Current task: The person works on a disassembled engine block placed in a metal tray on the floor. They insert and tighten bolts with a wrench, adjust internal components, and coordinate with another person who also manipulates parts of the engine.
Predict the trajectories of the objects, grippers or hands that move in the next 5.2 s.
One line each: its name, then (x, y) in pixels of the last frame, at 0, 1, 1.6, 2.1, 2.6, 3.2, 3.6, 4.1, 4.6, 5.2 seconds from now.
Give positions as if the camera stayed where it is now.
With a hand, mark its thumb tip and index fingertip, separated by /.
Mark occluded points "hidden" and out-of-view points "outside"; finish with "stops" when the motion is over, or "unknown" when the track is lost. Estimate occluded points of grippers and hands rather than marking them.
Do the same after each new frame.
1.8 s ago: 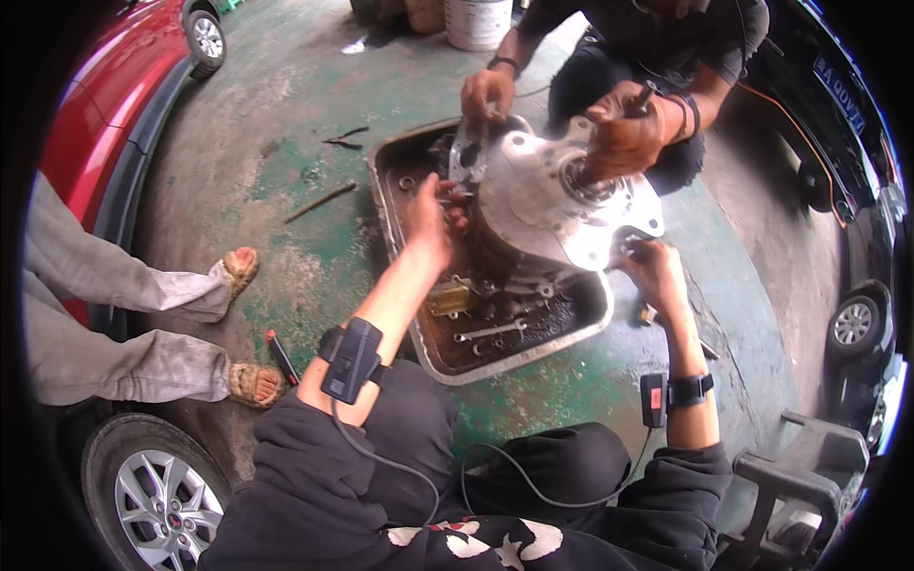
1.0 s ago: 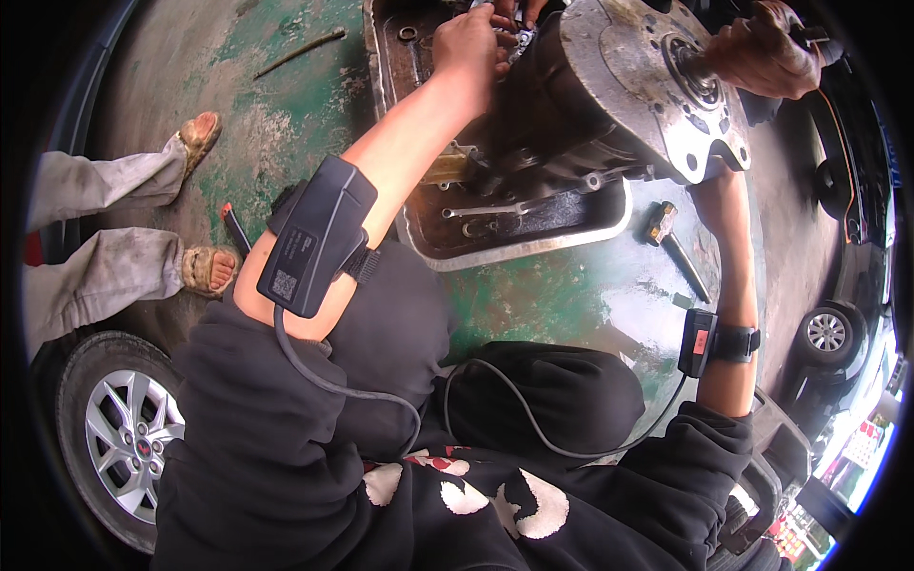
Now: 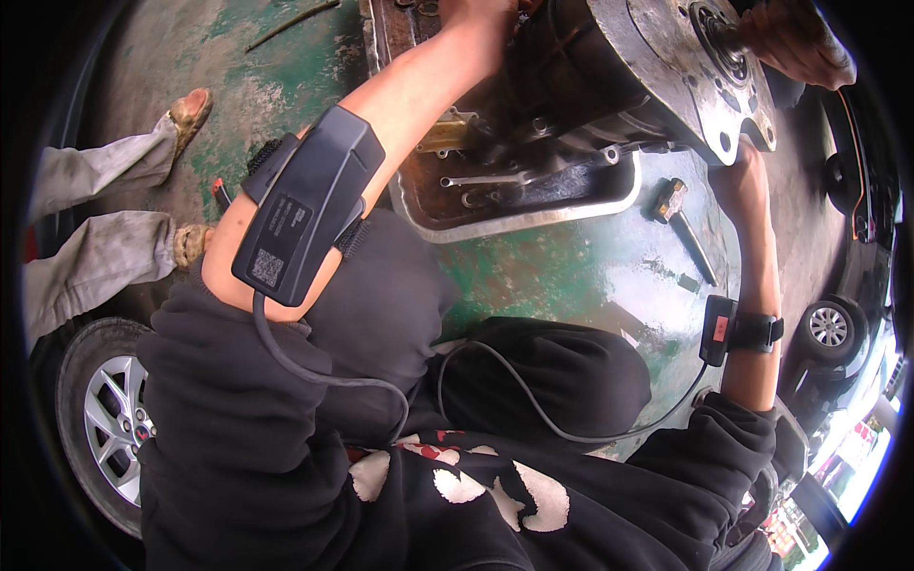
left hand: outside (697, 47)/(663, 42) (645, 18)/(598, 4) (636, 9)/outside (634, 4)/outside outside outside outside outside outside
right hand: (718, 155)/(706, 132) (715, 145)/(714, 133) (684, 154)/(692, 137) (641, 159)/(656, 163) (654, 165)/(664, 176) (652, 156)/(661, 148) (650, 160)/(663, 156) (645, 161)/(662, 159) (644, 156)/(663, 153) (648, 164)/(666, 149)

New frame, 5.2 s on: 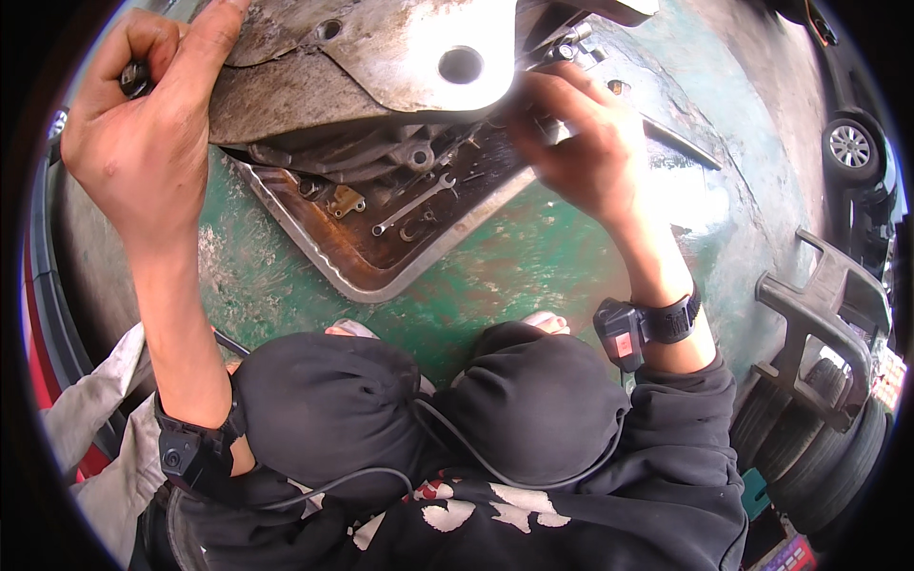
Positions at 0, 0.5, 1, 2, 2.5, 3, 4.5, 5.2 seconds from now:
left hand: (217, 36)/(214, 8) (240, 6)/(188, 64) outside/(181, 70) outside/(193, 61) unknown
right hand: (501, 119)/(511, 86) (502, 116)/(535, 70) (516, 108)/(535, 78) (523, 104)/(542, 83) (515, 106)/(532, 80) (613, 131)/(562, 112) (508, 275)/(537, 270) (526, 286)/(542, 288)

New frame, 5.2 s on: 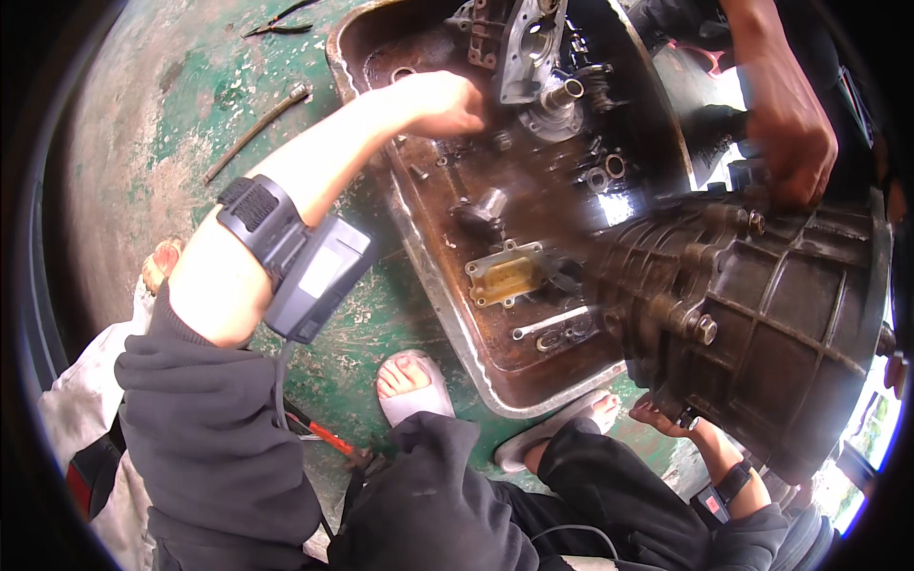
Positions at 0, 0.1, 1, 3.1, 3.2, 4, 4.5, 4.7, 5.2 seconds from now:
steel hex-head flange bolt: hidden hidden hidden (602, 433) (598, 430) (610, 454) (674, 448) (675, 447) (710, 450)
steel hex-head flange bolt: hidden hidden hidden (786, 402) (784, 396) (762, 367) (770, 373) (773, 375) (762, 371)
left hand: (478, 130)/(472, 116) (510, 143)/(511, 126) (591, 157)/(600, 150) (627, 445)/(604, 444) (623, 441)/(603, 442) (631, 467)/(611, 473) (693, 462)/(672, 471) (693, 460)/(675, 469) (721, 462)/(711, 458)
right hand: (631, 416)/(634, 414) (639, 416)/(642, 415) (661, 438)/(663, 435) (765, 409)/(788, 392) (769, 397)/(790, 380) (759, 359)/(773, 342) (761, 353)/(778, 340) (765, 366)/(786, 351) (757, 362)/(785, 346)

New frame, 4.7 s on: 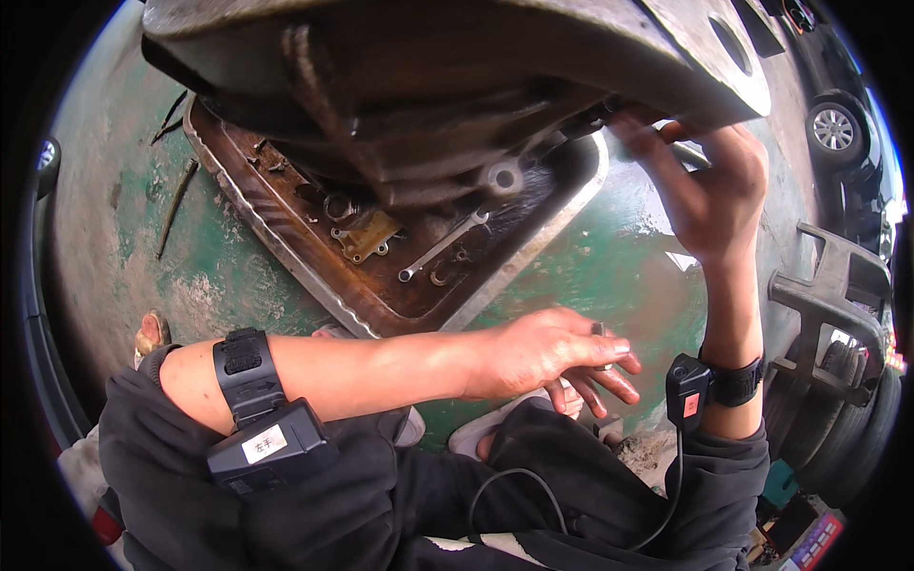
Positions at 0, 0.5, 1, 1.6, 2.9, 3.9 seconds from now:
steel hex-head flange bolt: (598, 330) (622, 304) (612, 311) (604, 265) (549, 283) (561, 282)
steel hex-head flange bolt: (611, 114) (575, 120) (588, 130) hidden hidden (607, 100)
left hand: (627, 338)/(630, 367) (633, 311)/(654, 326) (617, 312)/(608, 310) (563, 248)/(613, 230) (506, 241)/(572, 274) (506, 243)/(569, 267)
right hand: (624, 129)/(636, 84) (603, 131)/(634, 82) (610, 139)/(609, 93) (597, 126)/(615, 94) (612, 114)/(604, 76) (588, 289)/(588, 237)

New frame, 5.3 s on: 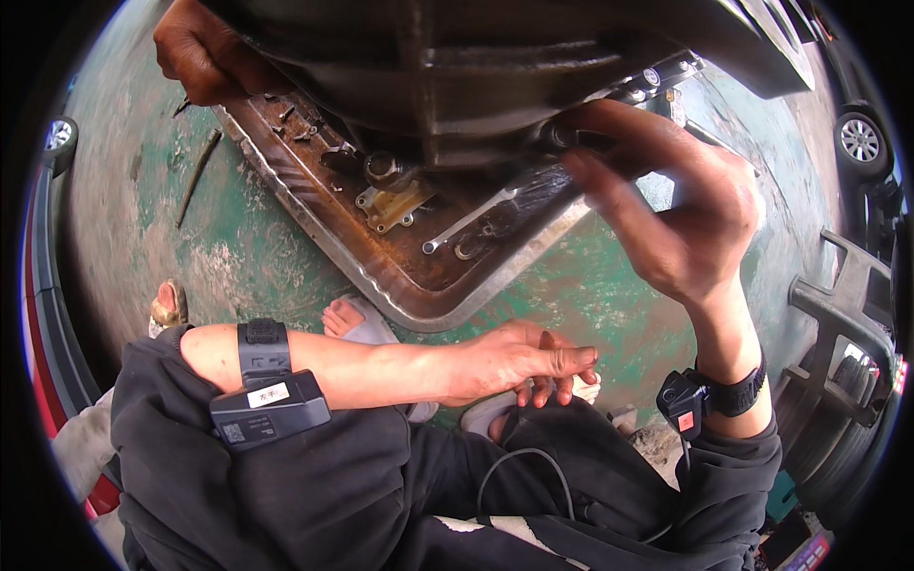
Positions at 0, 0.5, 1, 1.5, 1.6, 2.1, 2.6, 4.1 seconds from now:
steel hex-head flange bolt: (558, 136) (560, 130) (556, 131) (557, 134) (549, 129) (537, 123) (544, 118) (550, 118)
right hand: (590, 169)/(582, 109) (562, 175)/(575, 93) (552, 175)/(565, 114) (563, 164)/(576, 111) (563, 159)/(581, 115) (559, 154)/(543, 101) (586, 133)/(552, 89) (557, 157)/(569, 113)

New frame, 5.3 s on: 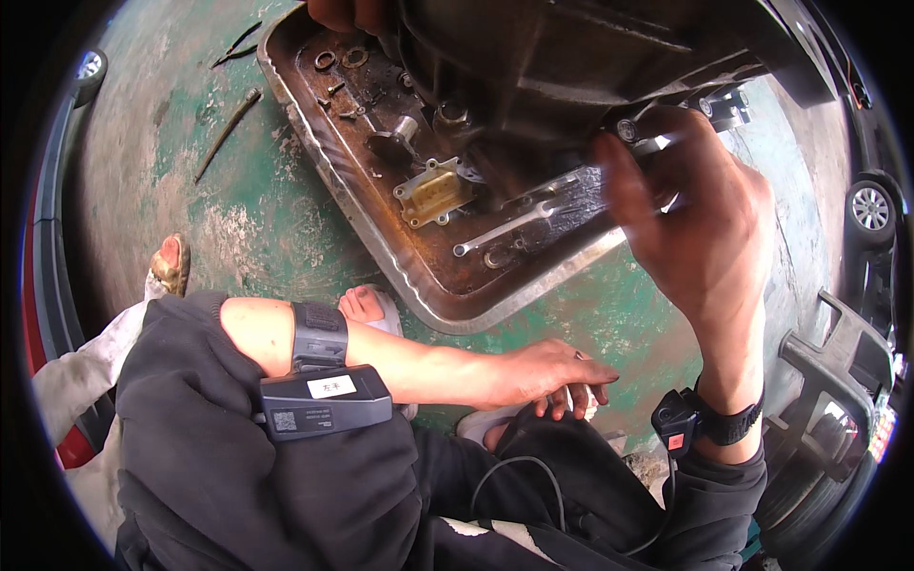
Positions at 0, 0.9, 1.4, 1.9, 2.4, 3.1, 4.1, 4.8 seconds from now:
steel hex-head flange bolt: (627, 130) (596, 124) hidden hidden hidden hidden hidden hidden
left hand: (617, 369)/(594, 406) (620, 382)/(597, 416) (620, 381)/(596, 416) (630, 359)/(610, 396) (442, 252)/(429, 231) (411, 136)/(413, 123) (400, 142)/(392, 128) (367, 96)/(355, 88)
right hand: (617, 147)/(638, 133) (572, 126)/(603, 125) (616, 156)/(632, 143) (612, 148)/(628, 149) (585, 260)/(596, 245) (493, 307)/(498, 294) (489, 246)/(477, 191) (524, 290)/(506, 247)

